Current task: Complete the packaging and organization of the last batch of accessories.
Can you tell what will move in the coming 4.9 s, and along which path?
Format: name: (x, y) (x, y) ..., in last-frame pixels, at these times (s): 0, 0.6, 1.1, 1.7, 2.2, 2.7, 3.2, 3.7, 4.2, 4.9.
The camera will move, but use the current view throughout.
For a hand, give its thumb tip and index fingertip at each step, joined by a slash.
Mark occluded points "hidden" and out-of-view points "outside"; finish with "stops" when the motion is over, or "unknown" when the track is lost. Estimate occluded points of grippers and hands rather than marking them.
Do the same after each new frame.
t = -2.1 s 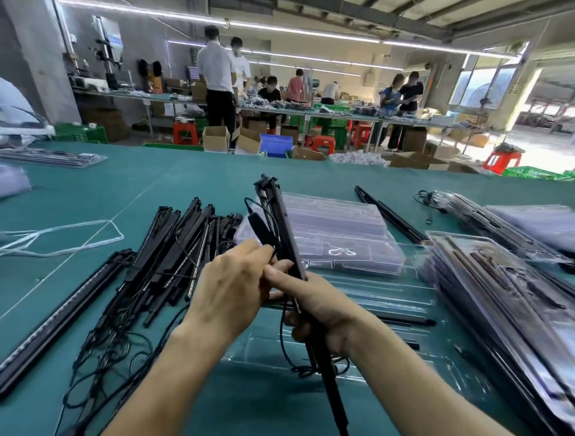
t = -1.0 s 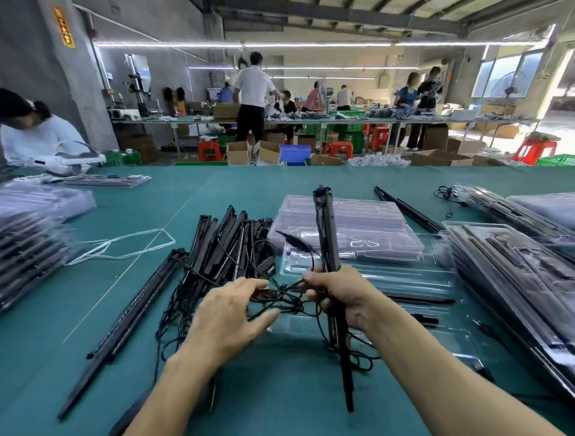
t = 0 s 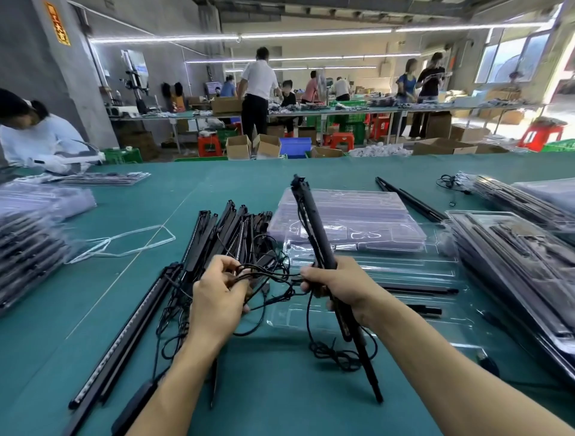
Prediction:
black folding LED lamp with cord and inline controller: (331, 274) (331, 260) (354, 226) (391, 214) (386, 253) (389, 248) (378, 251) (466, 194) (341, 274) (291, 277)
tangled black USB cable: (256, 288) (265, 288) (266, 302) (259, 312) (243, 295) (271, 325) (268, 327) (263, 329) (266, 329) (263, 324)
left hand: (245, 276)/(242, 271) (268, 290)/(249, 288) (244, 294)/(243, 283) (232, 285)/(215, 286) (214, 219)/(197, 233) (262, 298)/(248, 288) (257, 320)/(249, 303) (253, 285)/(247, 292) (251, 249)/(251, 248) (250, 261)/(250, 257)
right hand: (299, 272)/(305, 274) (304, 243)/(309, 246) (335, 207)/(336, 214) (362, 200)/(363, 209) (353, 239)/(358, 239) (352, 243)/(357, 243) (347, 220)/(353, 234) (430, 182)/(432, 185) (300, 270)/(300, 261) (264, 291)/(272, 284)

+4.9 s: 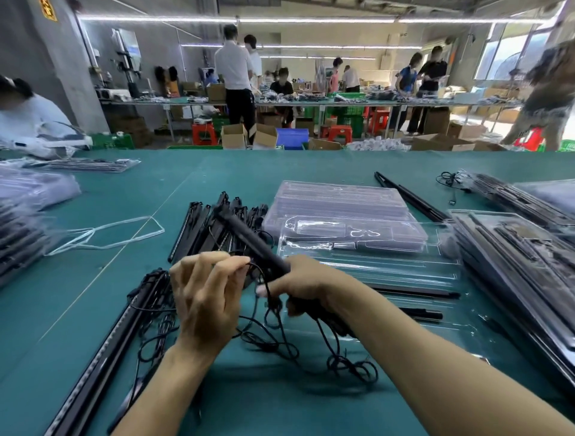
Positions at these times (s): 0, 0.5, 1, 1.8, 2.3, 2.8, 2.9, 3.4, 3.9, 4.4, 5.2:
black folding LED lamp with cord and inline controller: (287, 277) (390, 196) (434, 253) (407, 300) (434, 277) (430, 231) (413, 243) (381, 246) (401, 258) (428, 260) (421, 247)
tangled black USB cable: (256, 337) (254, 334) (252, 347) (247, 314) (247, 297) stops
left hand: (243, 261)/(243, 256) (222, 291)/(215, 307) (180, 295)/(193, 257) (250, 269)/(241, 266) (313, 284)/(303, 282) (355, 318)/(345, 302) (337, 286)/(344, 291) (368, 260)/(365, 258) (325, 244)/(329, 258) (283, 225)/(299, 235) (373, 310)/(360, 284)
right hand: (257, 292)/(267, 284) (366, 167)/(363, 182) (391, 220)/(392, 226) (369, 280)/(379, 287) (401, 244)/(404, 246) (411, 198)/(414, 204) (397, 205)/(400, 212) (384, 219)/(372, 227) (402, 227)/(395, 231) (398, 234)/(395, 233) (392, 206)/(395, 199)

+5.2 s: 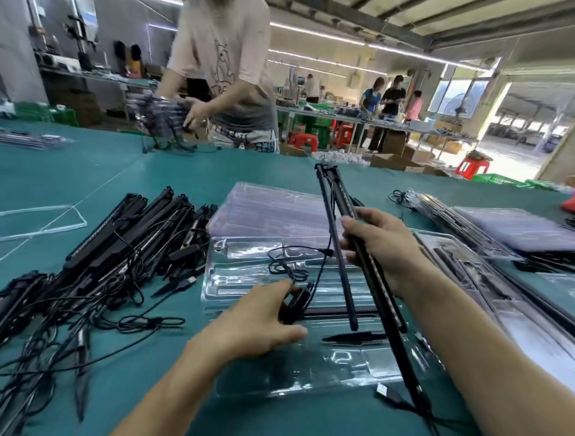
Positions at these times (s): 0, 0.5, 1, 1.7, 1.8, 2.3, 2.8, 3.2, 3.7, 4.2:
black folding LED lamp with cord and inline controller: (364, 265) (358, 278) (329, 280) (358, 272) (366, 261) (335, 325) (286, 345) (308, 338) (287, 317) (284, 309)
left hand: (310, 329)/(301, 300) (323, 316)/(304, 318) (328, 324)/(330, 313) (228, 229)/(218, 229) (218, 212)/(203, 209) (157, 215)/(151, 218) (211, 257)/(194, 260) (266, 352)/(242, 313) (241, 314)/(212, 291) (278, 314)/(253, 305)
right hand: (339, 220)/(343, 213) (337, 228)/(333, 236) (334, 228)/(334, 229) (363, 222)/(368, 221) (364, 204)/(368, 205) (305, 309)/(308, 318) (272, 336)/(263, 326) (347, 322)/(338, 315) (305, 339)/(306, 320) (291, 327)/(298, 283)

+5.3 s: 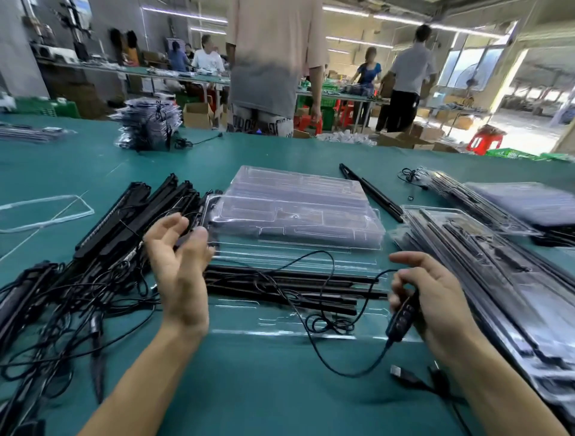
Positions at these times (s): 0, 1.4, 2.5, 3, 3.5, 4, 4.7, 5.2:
left hand: (202, 231)/(182, 217) (169, 269)/(163, 270) (291, 323)/(285, 311) (291, 318)/(286, 313) (276, 312)/(268, 314) (307, 294)/(295, 263) (326, 297)/(325, 291) (326, 297)/(320, 280)
right hand: (397, 273)/(386, 263) (348, 336)/(355, 340) (314, 315)/(319, 324) (313, 322)/(334, 329) (354, 317)/(363, 322) (381, 321)/(361, 286) (364, 316)/(361, 312) (370, 338)/(358, 328)

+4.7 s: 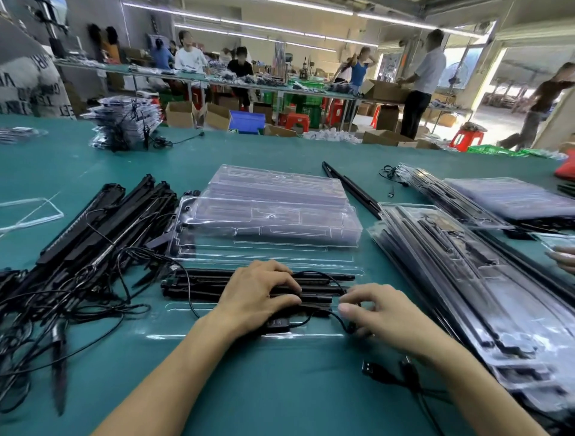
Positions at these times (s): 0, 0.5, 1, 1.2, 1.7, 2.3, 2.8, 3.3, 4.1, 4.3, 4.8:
left hand: (301, 296)/(301, 289) (301, 296)/(296, 279) (302, 297)/(297, 274) (302, 296)/(305, 274) (299, 298)/(311, 263) (338, 311)/(320, 318) (329, 313)/(341, 279) (324, 316)/(340, 289) (333, 319)/(341, 303) (334, 316)/(340, 306) (328, 316)/(318, 278)
right hand: (338, 313)/(335, 309) (344, 335)/(332, 326) (323, 320)/(348, 327) (320, 321)/(339, 329) (333, 322)/(329, 320) (329, 313)/(340, 320) (358, 311)/(354, 303) (339, 337)/(320, 325) (343, 312)/(339, 307) (344, 304)/(331, 293) (349, 304)/(332, 292)

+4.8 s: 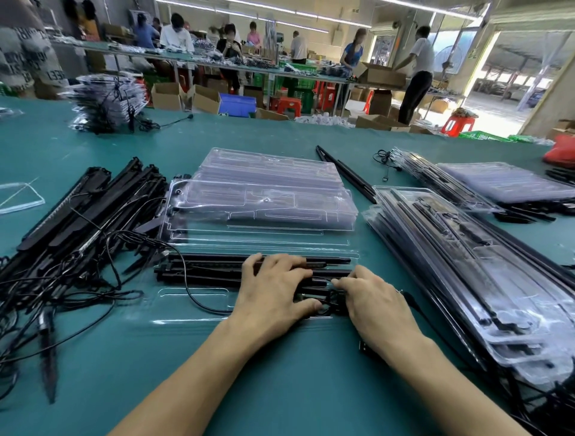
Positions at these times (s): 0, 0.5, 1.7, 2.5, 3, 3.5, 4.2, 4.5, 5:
clear plastic clamshell package: (258, 260) (258, 260) (258, 260) (269, 256) (270, 263) (270, 274) (275, 285) (269, 286) (268, 287)
tangled black USB cable: (94, 297) (94, 297) (13, 319) (26, 293) stops
left hand: (325, 299)/(314, 262) (319, 293)/(312, 267) (109, 265)/(126, 261) (176, 218)/(159, 206) (163, 202)/(149, 193) (150, 238)/(159, 254) (135, 290)/(141, 276) (138, 296)/(145, 281) (238, 256)/(233, 248)
right hand: (345, 287)/(328, 276) (315, 297)/(319, 276) (299, 313)/(293, 276) (302, 313)/(295, 278) (314, 298)/(299, 276) (314, 294)/(296, 276) (315, 312)/(306, 279) (297, 324)/(292, 294) (272, 302)/(267, 292)

